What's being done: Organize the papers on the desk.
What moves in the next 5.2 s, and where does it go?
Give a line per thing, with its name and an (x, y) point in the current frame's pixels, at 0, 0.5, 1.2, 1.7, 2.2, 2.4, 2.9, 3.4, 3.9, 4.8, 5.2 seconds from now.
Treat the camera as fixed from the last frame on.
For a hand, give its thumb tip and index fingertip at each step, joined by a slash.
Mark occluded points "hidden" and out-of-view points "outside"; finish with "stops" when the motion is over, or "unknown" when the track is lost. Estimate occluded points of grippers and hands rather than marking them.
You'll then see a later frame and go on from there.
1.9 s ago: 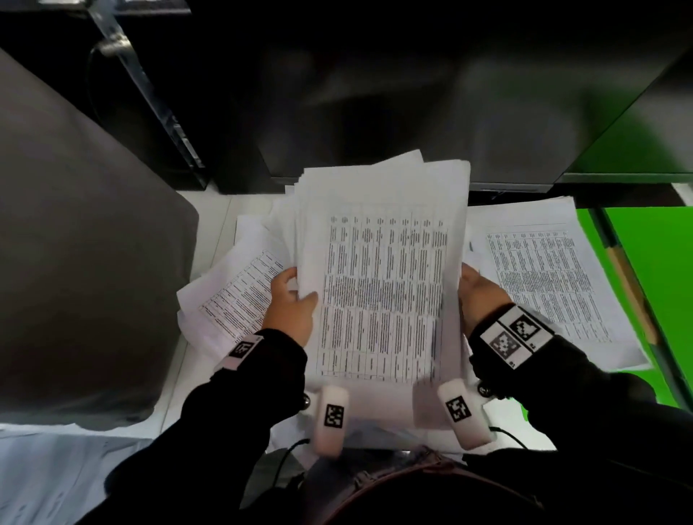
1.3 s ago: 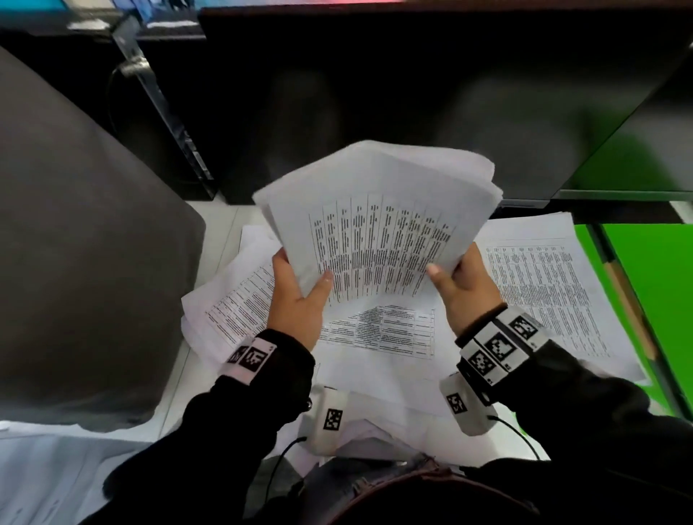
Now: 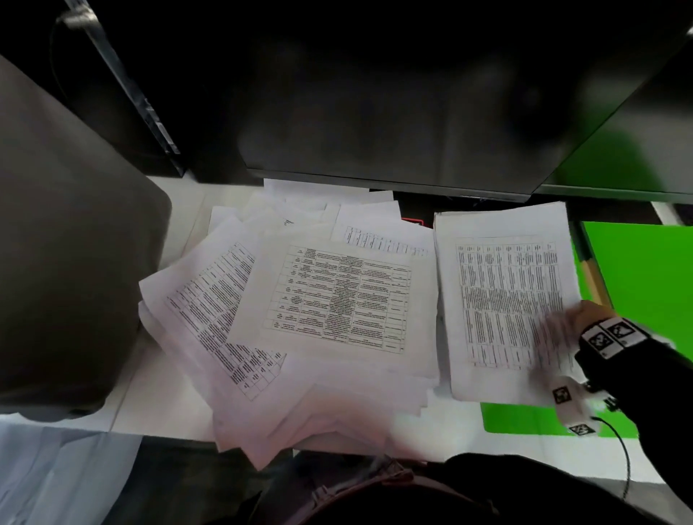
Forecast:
bunch of printed sheets: (341, 300) (341, 300) (341, 300) (304, 301) (284, 337) (285, 336) (259, 338) (293, 320) (309, 314) (225, 337) (231, 345)

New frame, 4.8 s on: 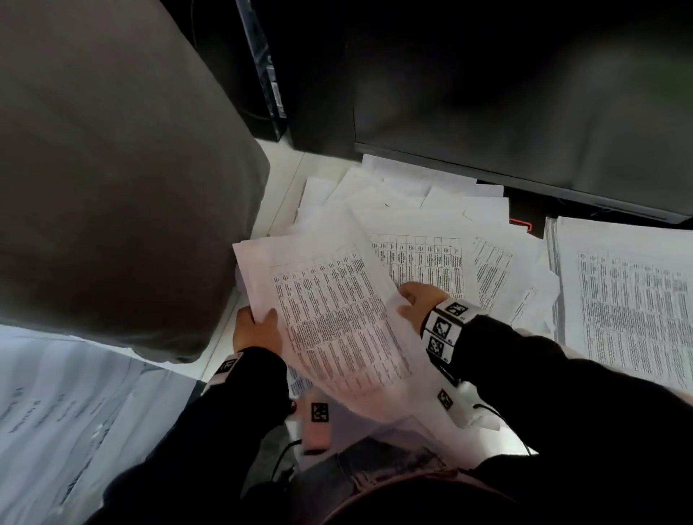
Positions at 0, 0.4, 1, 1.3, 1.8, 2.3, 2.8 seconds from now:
bunch of printed sheets: (338, 323) (338, 330) (330, 330) (345, 340) (342, 336) (356, 337) (406, 312)
left hand: (271, 311)/(259, 309) (274, 317)/(266, 313) (251, 314)/(249, 293) (267, 322)/(262, 325) (260, 322)/(252, 309) (283, 310)/(288, 301) (336, 270)/(337, 255)
right hand: (399, 307)/(397, 295) (455, 283)/(489, 266) (483, 295)/(484, 299) (458, 305)/(458, 308) (465, 311)/(464, 312) (473, 316)/(465, 309) (504, 258)/(472, 281)

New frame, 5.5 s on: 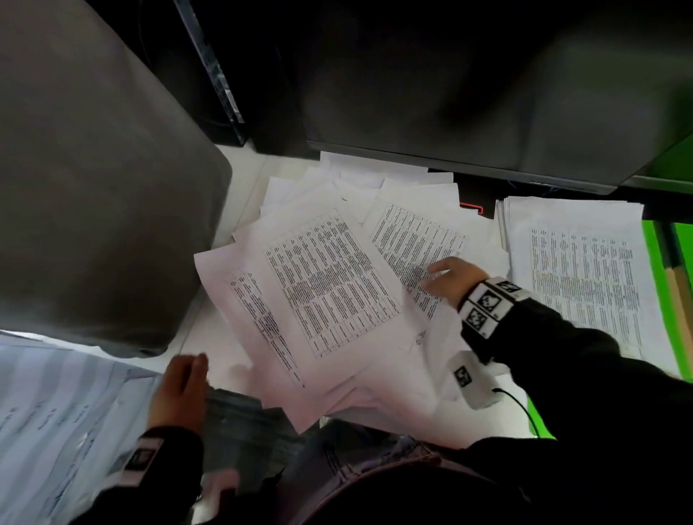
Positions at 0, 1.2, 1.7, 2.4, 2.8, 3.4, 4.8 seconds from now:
bunch of printed sheets: (328, 281) (283, 298) (229, 238) (325, 282) (339, 314) (352, 325) (381, 317)

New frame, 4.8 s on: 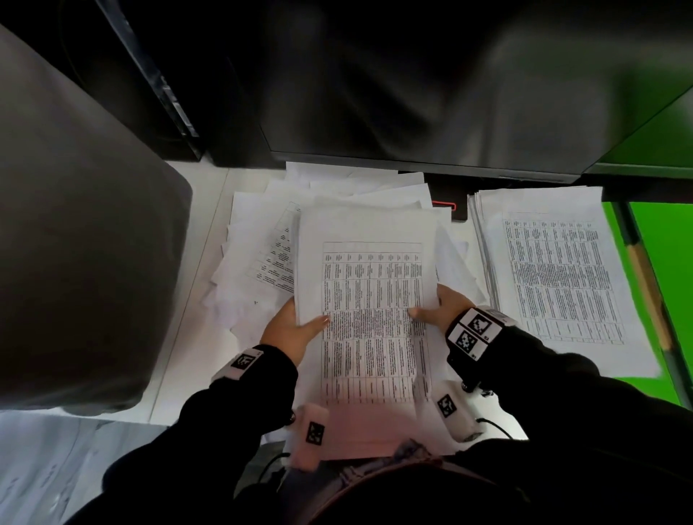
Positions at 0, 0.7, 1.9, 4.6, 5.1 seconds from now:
bunch of printed sheets: (368, 325) (408, 312) (402, 308) hidden hidden
left hand: (327, 313)/(319, 293) (312, 345)/(318, 302) (319, 276)/(311, 258) unknown
right hand: (405, 309)/(425, 308) (451, 302)/(457, 291) (443, 309)/(444, 291) unknown

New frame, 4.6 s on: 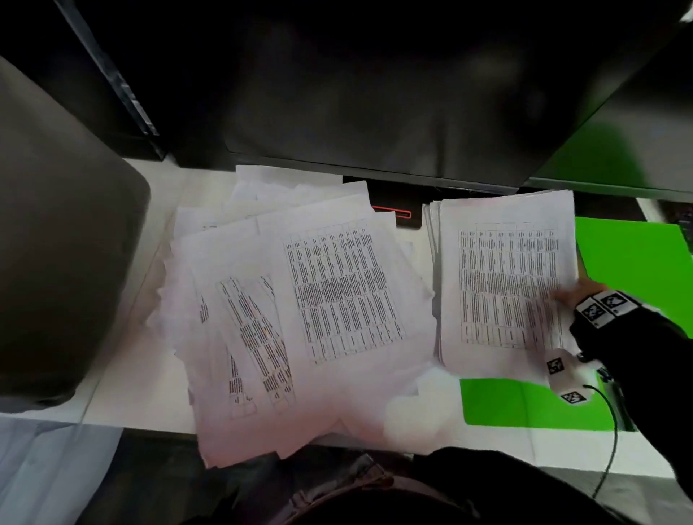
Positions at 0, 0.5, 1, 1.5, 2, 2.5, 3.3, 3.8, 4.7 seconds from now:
bunch of printed sheets: (341, 290) (341, 290) (341, 290) (327, 304) (320, 316) (323, 329) (297, 330) (347, 322) (362, 324)

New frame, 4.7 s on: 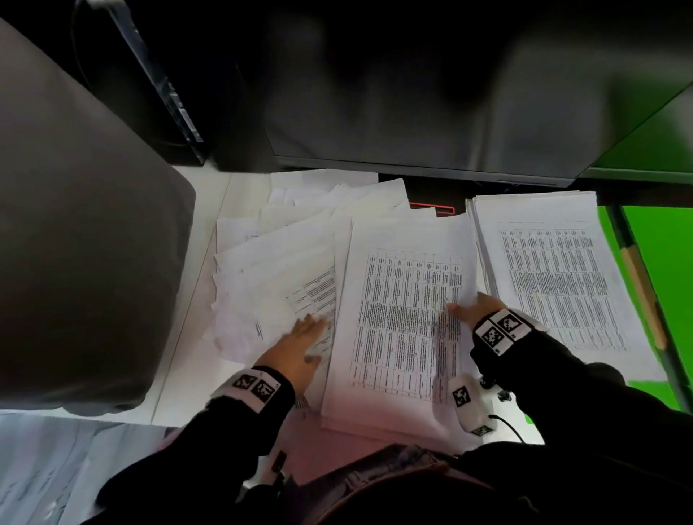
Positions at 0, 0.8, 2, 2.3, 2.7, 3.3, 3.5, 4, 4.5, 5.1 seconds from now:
bunch of printed sheets: (405, 322) (406, 329) (406, 308) (373, 296) (352, 332) (331, 323) (323, 321) (319, 312) (357, 337) (353, 232)
left hand: (317, 350)/(324, 312) (280, 298)/(278, 293) (249, 279)/(252, 271) (268, 303)/(276, 288) (306, 317)/(290, 313) (278, 329)/(274, 314) (258, 326)/(262, 317) (260, 328)/(264, 326) (297, 340)/(291, 325) (275, 272)/(276, 253)
right hand: (444, 305)/(460, 303) (448, 308)/(463, 312) (453, 295)/(468, 300) (418, 285)/(429, 287) (386, 322)/(393, 303) (402, 303)/(392, 292) (424, 282)/(417, 277) (452, 263)/(446, 269) (426, 345)/(420, 342) (428, 247)/(423, 236)

